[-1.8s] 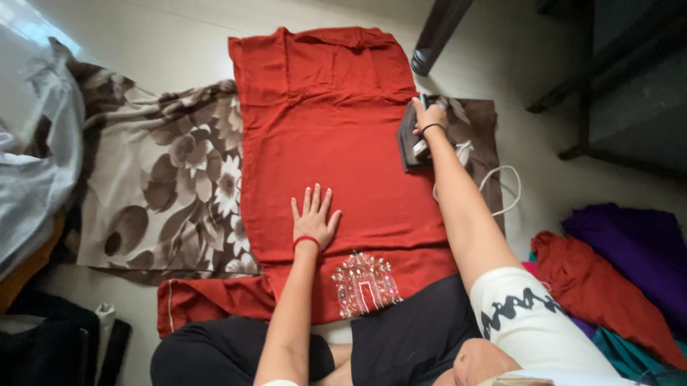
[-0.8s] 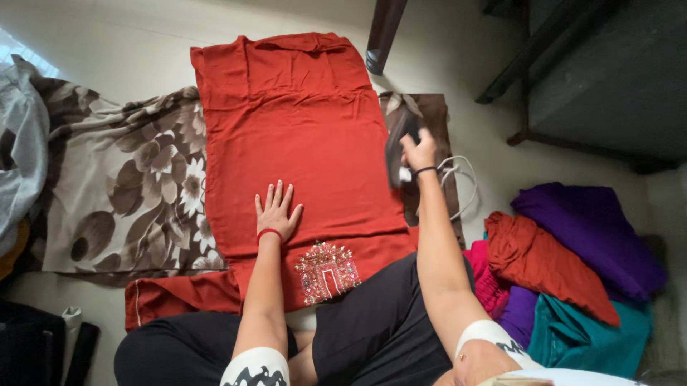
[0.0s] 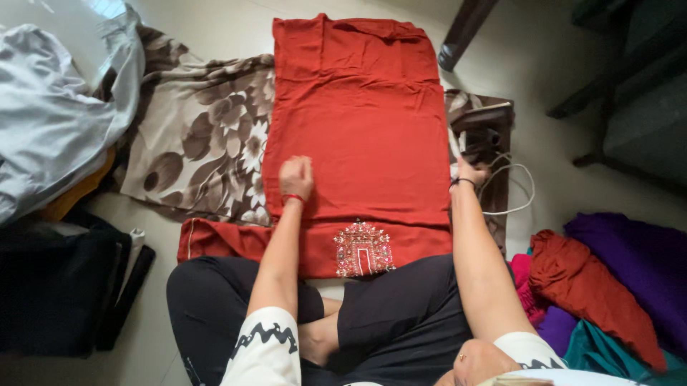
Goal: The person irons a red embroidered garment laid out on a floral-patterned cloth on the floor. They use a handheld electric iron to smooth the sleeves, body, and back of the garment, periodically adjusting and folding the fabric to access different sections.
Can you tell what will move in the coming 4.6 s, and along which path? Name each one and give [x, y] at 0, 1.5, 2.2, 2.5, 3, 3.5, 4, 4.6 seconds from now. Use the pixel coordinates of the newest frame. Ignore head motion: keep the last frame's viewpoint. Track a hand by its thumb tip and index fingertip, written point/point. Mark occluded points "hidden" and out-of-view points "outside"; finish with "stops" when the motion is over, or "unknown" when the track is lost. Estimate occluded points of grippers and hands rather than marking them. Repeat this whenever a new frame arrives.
red embroidered garment: [357, 150] [357, 150] [355, 178] [351, 195] [351, 203] [355, 235] [356, 235] [350, 233]
left hand: [306, 162]/[305, 162] [272, 205]/[266, 190] [281, 165]/[270, 155] [283, 114]/[259, 106] [293, 131]/[297, 127] [304, 137]/[307, 133] [305, 178]/[304, 160] [282, 153]/[288, 144]
right hand: [458, 153]/[478, 153] [455, 229]/[451, 209] [425, 159]/[437, 150] [417, 121]/[439, 112] [401, 152]/[398, 149] [380, 164]/[376, 164] [388, 184]/[380, 176] [395, 159]/[392, 149]

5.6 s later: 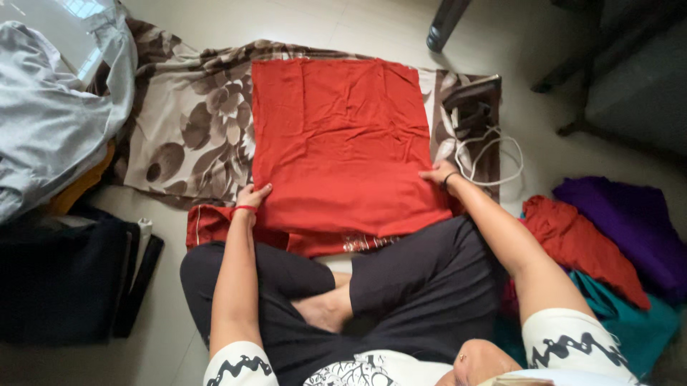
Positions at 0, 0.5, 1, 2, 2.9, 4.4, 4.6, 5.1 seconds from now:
red embroidered garment: [343, 159] [343, 165] [341, 168] [320, 163] [331, 153] [329, 148] [329, 145] [324, 144]
left hand: [272, 184]/[263, 182] [254, 203]/[242, 190] [249, 129]/[248, 127] [232, 82]/[226, 69] [218, 60]/[213, 57] [303, 62]/[300, 53] [303, 54]/[297, 48] [300, 53]/[297, 40]
right hand: [415, 175]/[430, 171] [425, 172]/[440, 159] [412, 121]/[416, 118] [375, 104]/[369, 102] [410, 65]/[409, 60] [352, 54]/[353, 50] [354, 46]/[357, 44] [353, 49]/[355, 43]

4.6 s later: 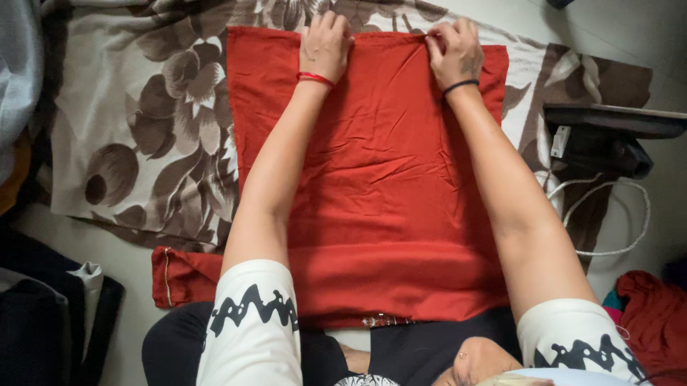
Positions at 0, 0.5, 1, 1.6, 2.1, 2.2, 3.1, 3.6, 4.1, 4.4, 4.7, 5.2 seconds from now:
black electric iron: [606, 136] [606, 136] [606, 136] [606, 136] [596, 129] [598, 141] [457, 184] [463, 133] [454, 177] [461, 184] [458, 187] [437, 192]
left hand: [352, 41]/[346, 33] [350, 44]/[347, 25] [368, 97]/[360, 61] [466, 269]/[476, 240] [461, 271]/[473, 248] [460, 269]/[473, 248] [371, 195]/[360, 169] [369, 216]/[351, 179] [348, 212]/[330, 181] [332, 216]/[311, 186] [320, 219]/[301, 193] [327, 210]/[312, 168]
right hand: [429, 40]/[434, 37] [428, 45]/[431, 36] [459, 79]/[481, 52] [540, 153]/[557, 153] [571, 116]/[596, 116] [575, 114]/[582, 116] [457, 141]/[462, 147] [470, 87]/[474, 97] [461, 137]/[471, 141] [448, 180]/[493, 147] [455, 161]/[493, 138] [439, 154]/[460, 159]

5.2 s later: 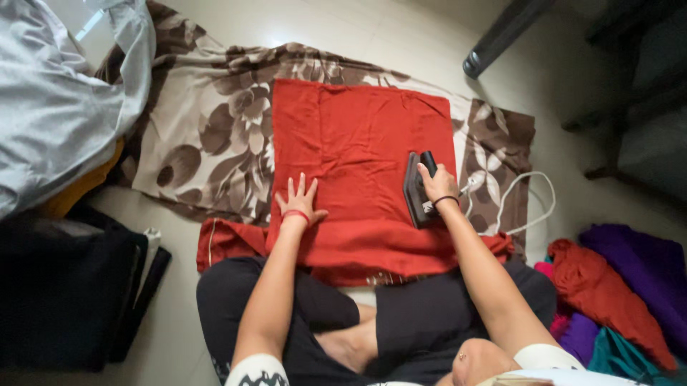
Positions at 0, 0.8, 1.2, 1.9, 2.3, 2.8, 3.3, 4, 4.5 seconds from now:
black electric iron: [421, 190] [416, 162] [417, 167] [424, 195] [407, 203] [359, 194] [418, 160] [383, 166] [334, 166]
left hand: [326, 215]/[313, 178] [323, 202]/[305, 171] [316, 200]/[297, 170] [323, 219]/[309, 177] [313, 205]/[306, 175] [307, 204]/[303, 176] [303, 204]/[298, 177] [280, 162]/[274, 157] [273, 162]/[267, 156]
right hand: [419, 165]/[435, 172] [408, 167]/[436, 137] [407, 166]/[443, 139] [418, 176]/[433, 182] [399, 199]/[412, 194] [347, 184]/[364, 181] [413, 130]/[429, 140] [382, 132]/[396, 146] [321, 143]/[340, 150]

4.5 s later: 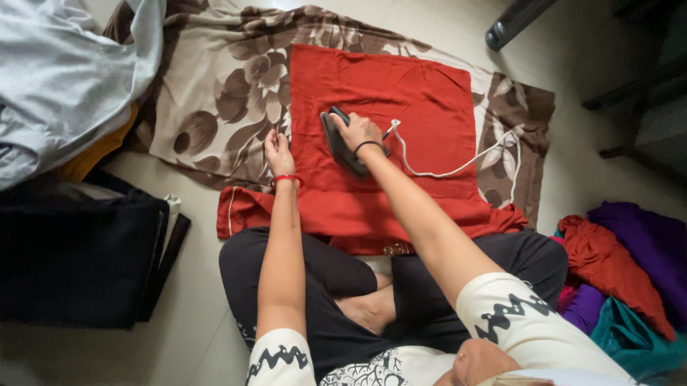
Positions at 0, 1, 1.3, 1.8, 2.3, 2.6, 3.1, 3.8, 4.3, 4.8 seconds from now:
black electric iron: [346, 140] [416, 178] [372, 172] [319, 168] [326, 172] [320, 165] [305, 138] [324, 163] [299, 129] [330, 175]
left hand: [281, 134]/[274, 128] [264, 136]/[263, 131] [253, 136]/[253, 131] [244, 137]/[243, 131] [240, 138]/[242, 132] [246, 139]/[248, 133] [242, 143]/[247, 137] stops
right hand: [334, 116]/[352, 123] [412, 178]/[420, 170] [364, 175]/[377, 167] [303, 171]/[322, 162] [311, 167]/[327, 161] [304, 164]/[322, 156] [289, 126]/[309, 127] [311, 151]/[328, 149] [280, 113]/[302, 115] [317, 167]/[333, 163]

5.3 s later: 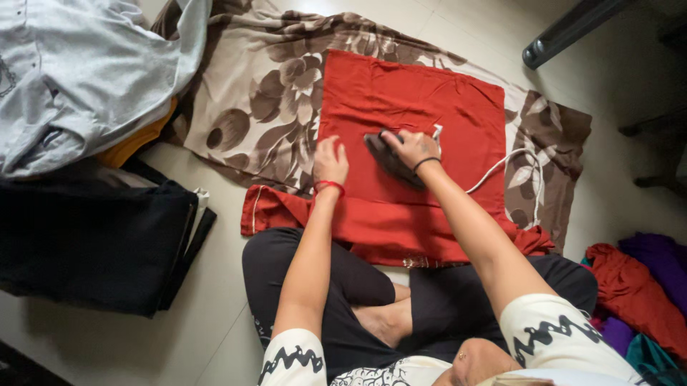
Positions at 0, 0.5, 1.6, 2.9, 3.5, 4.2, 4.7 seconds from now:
black electric iron: [394, 158] [468, 149] [372, 145] [343, 159] [328, 108] [331, 129] [332, 122]
left hand: [341, 148]/[334, 137] [352, 179]/[340, 144] [330, 147]/[317, 128] [270, 136]/[277, 128] [278, 140]/[282, 135] [280, 142]/[284, 137] [288, 142]/[296, 138]
right hand: [385, 136]/[400, 143] [475, 112]/[485, 126] [377, 107]/[373, 124] [345, 117]/[343, 134] [332, 64]/[330, 83] [330, 90]/[328, 108] [325, 89]/[334, 103]

